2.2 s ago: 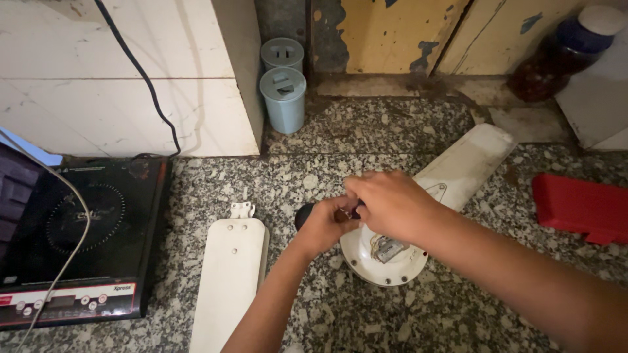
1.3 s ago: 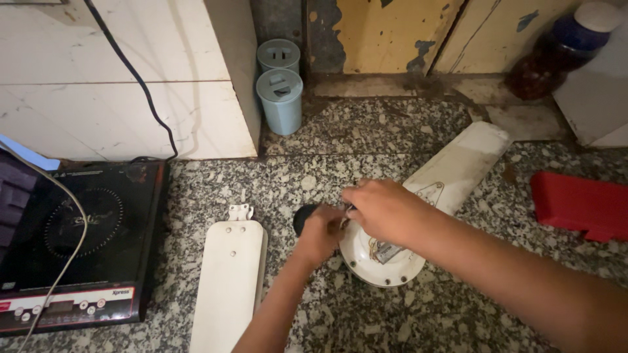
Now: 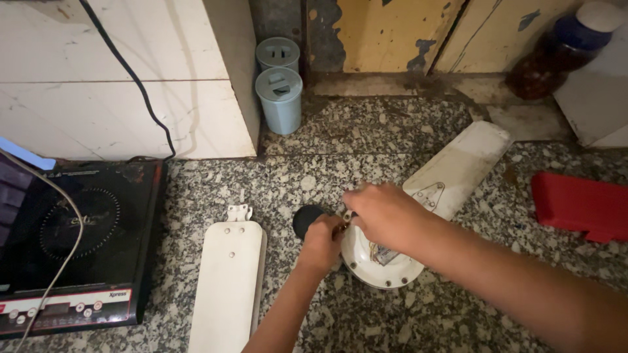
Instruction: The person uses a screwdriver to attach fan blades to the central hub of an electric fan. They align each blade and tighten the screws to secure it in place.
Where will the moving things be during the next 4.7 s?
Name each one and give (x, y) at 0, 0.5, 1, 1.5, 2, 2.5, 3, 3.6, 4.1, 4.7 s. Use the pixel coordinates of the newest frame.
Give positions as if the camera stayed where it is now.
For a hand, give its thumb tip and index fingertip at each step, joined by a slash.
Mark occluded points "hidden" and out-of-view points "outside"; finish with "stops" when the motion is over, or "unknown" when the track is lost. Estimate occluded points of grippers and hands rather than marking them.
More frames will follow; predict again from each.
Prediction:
black-handled screwdriver: (352, 216) (352, 222) (355, 222) (352, 221) (358, 217) (359, 215) (353, 221) (364, 202) (382, 203) (370, 208)
white fan hub with one attached blade: (389, 254) (389, 254) (389, 254) (389, 254) (389, 254) (389, 254) (389, 254) (389, 254) (393, 241) (381, 238)
left hand: (340, 233)/(344, 222) (340, 233)/(343, 222) (340, 234)/(345, 223) (344, 232)/(345, 219) (345, 232)/(344, 225) (344, 234)/(346, 221) (344, 234)/(346, 221) (332, 226)/(331, 219) (348, 231)/(340, 220) (350, 237)/(349, 236)
right hand: (357, 218)/(353, 207) (357, 217)/(360, 206) (361, 214)/(362, 205) (356, 217)/(358, 204) (358, 221)/(353, 201) (365, 220)/(352, 202) (356, 221)/(358, 203) (388, 209)/(366, 196) (397, 209)/(387, 194) (381, 212)/(373, 201)

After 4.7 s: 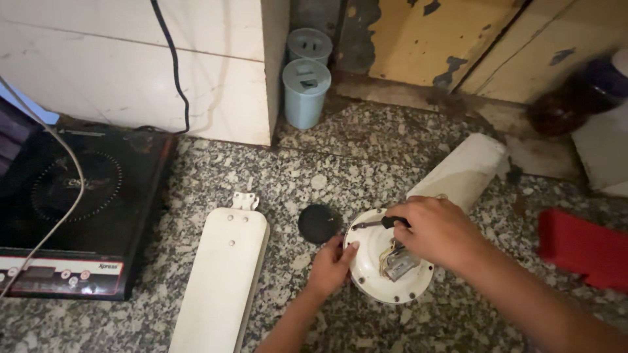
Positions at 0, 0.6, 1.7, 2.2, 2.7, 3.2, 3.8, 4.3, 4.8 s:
black-handled screwdriver: (387, 222) (380, 224) (355, 225) (397, 208) (386, 221) (383, 222) (370, 226) (360, 226) (375, 222)
right hand: (399, 228)/(390, 215) (389, 233)/(382, 220) (384, 228)/(379, 226) (401, 218)/(390, 210) (392, 231)/(381, 222) (388, 231)/(381, 223) (376, 224)/(383, 223) (386, 231)/(383, 226) (381, 232)/(372, 216)

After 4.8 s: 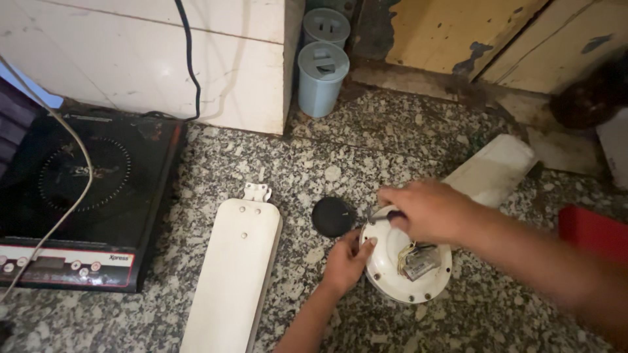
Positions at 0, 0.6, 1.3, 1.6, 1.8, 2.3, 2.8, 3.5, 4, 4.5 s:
black-handled screwdriver: (392, 215) (407, 214) (403, 214) (403, 214) (401, 214) (401, 214) (392, 217) (390, 219) (390, 217) (381, 218)
right hand: (399, 225)/(389, 208) (417, 227)/(401, 211) (423, 226)/(396, 211) (424, 224)/(398, 211) (419, 223)/(399, 211) (418, 224)/(397, 211) (402, 212)/(409, 213) (401, 226)/(404, 213) (415, 226)/(410, 216) (392, 220)/(397, 212)

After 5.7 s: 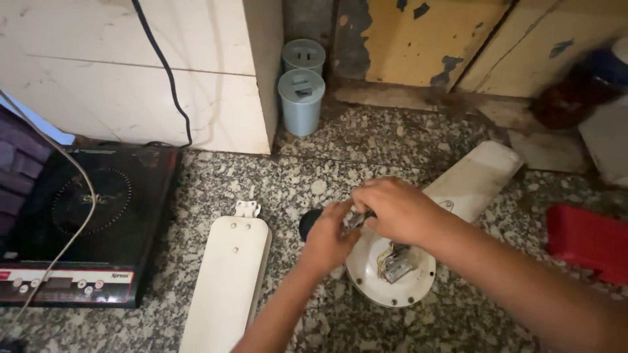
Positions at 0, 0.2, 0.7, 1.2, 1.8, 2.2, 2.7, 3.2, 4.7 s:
black-handled screwdriver: (366, 216) (368, 208) (373, 205) (374, 207) (376, 207) (379, 203) (377, 208) (382, 208) (377, 212)
white fan hub with one attached blade: (394, 257) (406, 262) (416, 270) (421, 272) (424, 270) stops
left hand: (354, 235)/(352, 205) (372, 221)/(366, 208) (372, 225)/(367, 214) (372, 224)/(369, 210) (376, 224)/(372, 214) (373, 227)/(369, 218) stops
right hand: (368, 225)/(368, 210) (365, 221)/(366, 206) (363, 208)/(373, 200) (373, 212)/(369, 199) (377, 213)/(373, 200) (374, 210)/(375, 199) (377, 217)/(374, 198) (378, 213)/(379, 201) (376, 214)/(375, 206)

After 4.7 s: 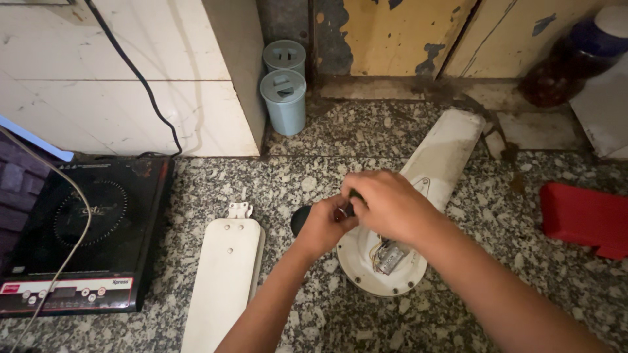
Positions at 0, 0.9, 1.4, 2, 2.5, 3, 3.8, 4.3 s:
black-handled screwdriver: (352, 201) (353, 204) (349, 198) (358, 201) (355, 214) (364, 205) (362, 262) (336, 290)
white fan blade with bracket: (225, 285) (225, 285) (225, 285) (225, 285) (225, 285) (225, 285) (225, 285) (214, 299)
left hand: (358, 220)/(356, 208) (356, 220)/(355, 211) (353, 219)/(352, 208) (345, 236)/(334, 216) (347, 245)/(339, 234) (342, 236)/(338, 231) (302, 218)/(302, 209) (268, 285)/(225, 248)
right hand: (352, 203)/(351, 196) (351, 206)/(353, 197) (349, 202)/(351, 191) (351, 205)/(355, 198) (365, 203)/(355, 196) (380, 207)/(368, 198) (394, 269)/(393, 266) (343, 298)/(348, 288)

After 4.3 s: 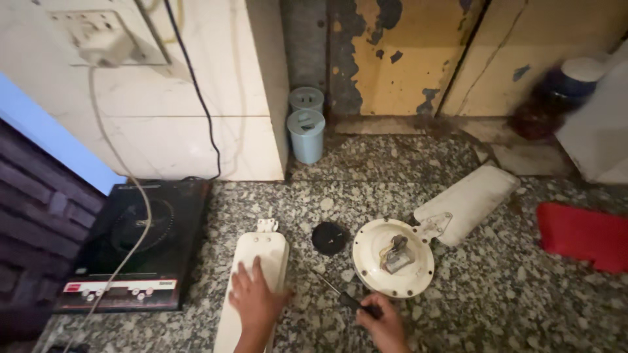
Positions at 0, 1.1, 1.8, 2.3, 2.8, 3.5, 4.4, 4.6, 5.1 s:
black-handled screwdriver: (350, 301) (350, 317) stops
white fan blade with bracket: (253, 289) (343, 350) (276, 257) (274, 250) (287, 267) (293, 260) stops
left hand: (290, 294)/(254, 259) outside/(301, 339) (285, 249)/(268, 258) (288, 243)/(270, 252) (300, 261)/(283, 267) (304, 259)/(290, 260) (351, 287)/(348, 263) stops
right hand: (357, 310)/(362, 302) (392, 296)/(409, 250) (360, 254)/(356, 261) (360, 282)/(356, 260) (363, 284)/(366, 255) (362, 285)/(365, 260) (365, 284)/(364, 263) (366, 284)/(361, 272) (365, 284)/(361, 272)

